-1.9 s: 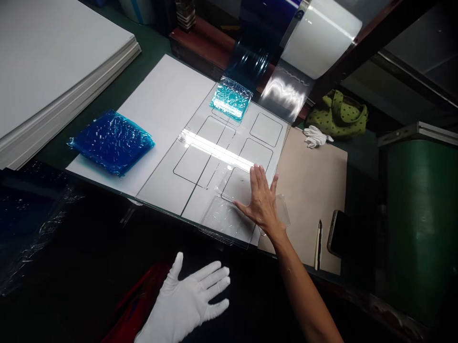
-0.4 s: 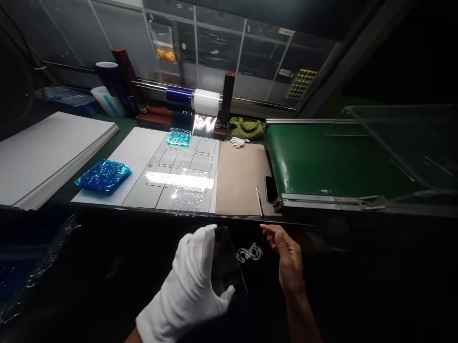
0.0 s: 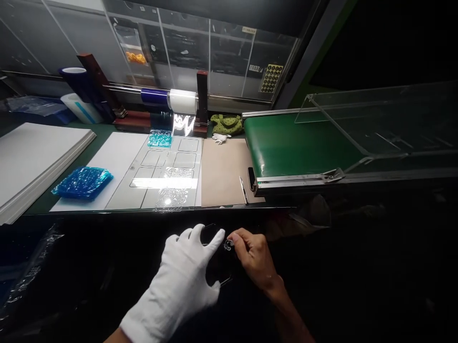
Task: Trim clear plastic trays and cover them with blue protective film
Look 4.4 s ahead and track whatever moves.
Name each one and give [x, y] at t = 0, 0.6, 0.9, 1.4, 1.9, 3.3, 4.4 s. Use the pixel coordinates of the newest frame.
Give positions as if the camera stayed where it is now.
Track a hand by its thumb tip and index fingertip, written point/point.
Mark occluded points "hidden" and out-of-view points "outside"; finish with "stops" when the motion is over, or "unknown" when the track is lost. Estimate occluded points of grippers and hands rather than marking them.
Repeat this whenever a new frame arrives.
slim metal knife: [243, 190] [243, 190] [243, 190] [243, 190] [243, 190] [210, 282] [219, 266]
clear plastic tray: [213, 255] [230, 249] [229, 253] [190, 253] [165, 249] [202, 298] [188, 274]
clear plastic sprue: [229, 245] [241, 240] [240, 243] [352, 214] hidden hidden hidden
left hand: [215, 271]/[223, 230] [231, 266]/[236, 227] [229, 274]/[239, 233] [195, 244]/[188, 214] [148, 239]/[176, 225] [199, 340]/[205, 243] [190, 301]/[185, 232]
right hand: [231, 236]/[224, 246] [242, 230]/[238, 243] [241, 231]/[239, 245] [356, 223]/[358, 218] [241, 204]/[240, 202] outside/[214, 298] [212, 276]/[213, 270]

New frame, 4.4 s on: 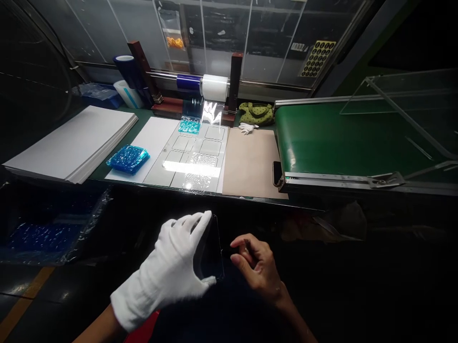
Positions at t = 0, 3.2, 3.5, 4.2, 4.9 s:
slim metal knife: [240, 250] [253, 189] stops
clear plastic tray: [210, 250] [197, 239] [206, 234] [206, 218] [198, 184]
red-handled cutters: [247, 255] [305, 237] hidden hidden hidden
left hand: [210, 273]/[211, 212] [218, 231]/[186, 214] [225, 232]/[192, 209] [203, 205]/[193, 192] [185, 180]/[158, 171]
right hand: [233, 257]/[233, 252] [302, 224]/[300, 224] unknown

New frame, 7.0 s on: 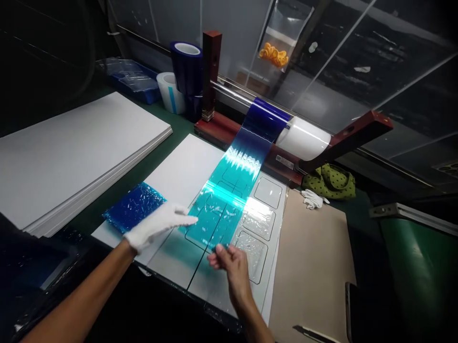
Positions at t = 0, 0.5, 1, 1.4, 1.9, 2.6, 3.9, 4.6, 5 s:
slim metal knife: [316, 334] [316, 334] [316, 334] [316, 334] [272, 295] [261, 279] outside [290, 342] [277, 253]
clear plastic tray: [233, 291] [233, 291] [233, 291] [233, 291] [233, 291] [233, 291] [216, 248] [208, 225] [211, 220]
blue protective film strip: [228, 191] [217, 217] [218, 209] [219, 204] stops
right hand: [219, 245]/[214, 257] [176, 314]/[169, 330] [207, 340]/[202, 340] [313, 332]/[309, 325] [261, 287]/[252, 279] [250, 275]/[246, 280] outside/[285, 341] [280, 327]/[274, 324] [265, 244]/[260, 244]

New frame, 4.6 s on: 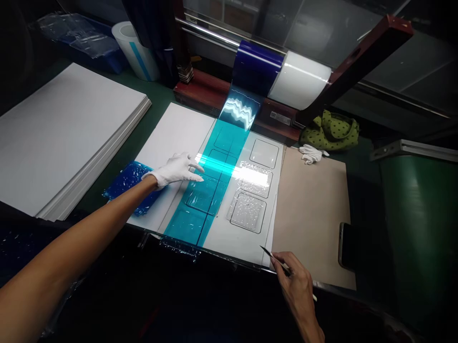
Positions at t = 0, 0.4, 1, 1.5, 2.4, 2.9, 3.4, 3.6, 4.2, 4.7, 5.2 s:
slim metal knife: [285, 269] [272, 203] [269, 189] [299, 226] [283, 239] [276, 245] [264, 236] [262, 232] [208, 210] [181, 206] [211, 221]
clear plastic tray: [248, 212] [248, 212] [248, 212] [248, 212] [252, 213] [226, 168] [223, 156] [223, 156] [218, 156] stops
left hand: [204, 177]/[199, 169] [223, 203]/[231, 192] [222, 204]/[232, 192] [233, 215]/[231, 207] [222, 217]/[235, 218] [222, 149]/[218, 145] [221, 145]/[213, 141] [220, 146]/[214, 144] [176, 210]/[179, 201] [157, 231]/[153, 230] [160, 237]/[166, 240]
right hand: [275, 259]/[271, 258] [260, 199]/[255, 201] [257, 189]/[254, 196] [286, 221]/[283, 222] [274, 238]/[272, 239] [272, 246]/[270, 248] [262, 239]/[261, 242] [261, 236]/[261, 240] [217, 218]/[208, 213] [194, 208]/[184, 204] [223, 219]/[213, 216]

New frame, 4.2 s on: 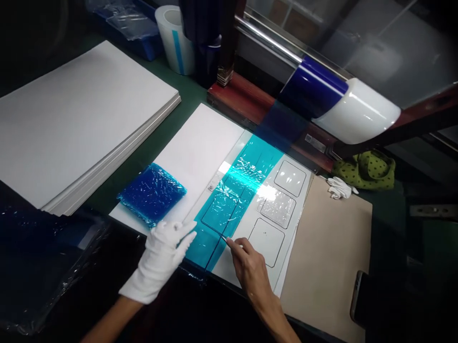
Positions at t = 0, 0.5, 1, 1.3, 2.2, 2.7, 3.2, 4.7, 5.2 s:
slim metal knife: [235, 246] [212, 228] [238, 248] [256, 265] [256, 273] [259, 244] [237, 194] [247, 250] [250, 255]
clear plastic tray: [226, 203] [226, 203] [226, 203] [226, 203] [226, 203] [226, 203] [226, 203] [222, 214] [145, 197]
square piece of blue film: hidden [193, 249] [196, 251] [196, 253] [146, 196] [151, 195] [151, 195] [151, 195] hidden
left hand: [194, 231]/[197, 220] [169, 249]/[163, 244] [171, 257]/[175, 257] [173, 265]/[174, 260] [116, 198]/[119, 191] [147, 207]/[140, 195] [221, 201]/[215, 186] [215, 225]/[208, 232] [128, 216]/[128, 212]
right hand: [237, 249]/[226, 239] [212, 229]/[200, 221] [241, 248]/[228, 240] [258, 269]/[249, 263] [257, 280]/[249, 268] [262, 244]/[253, 236] [233, 189]/[224, 185] [248, 255]/[245, 253] [251, 260]/[249, 258]

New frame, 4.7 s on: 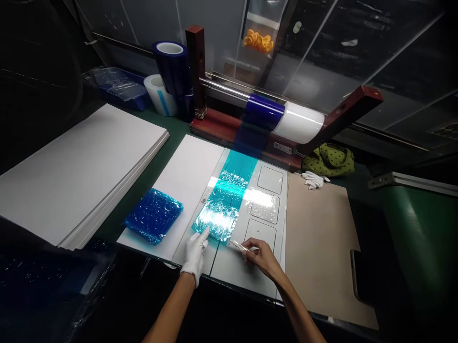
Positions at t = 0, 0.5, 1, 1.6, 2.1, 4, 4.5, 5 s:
slim metal knife: [243, 248] [248, 252] [246, 251] [251, 249] [285, 233] [300, 246] stops
clear plastic tray: [216, 220] [148, 216] [152, 214] [153, 215] [153, 215] hidden hidden hidden
left hand: [211, 229]/[206, 238] [137, 232]/[136, 232] [139, 225]/[139, 223] [111, 242]/[117, 244] [251, 234]/[249, 212] unknown
right hand: [244, 252]/[242, 251] [248, 255]/[247, 255] [245, 255]/[244, 254] [250, 252]/[250, 253] [289, 234]/[287, 234] outside outside unknown

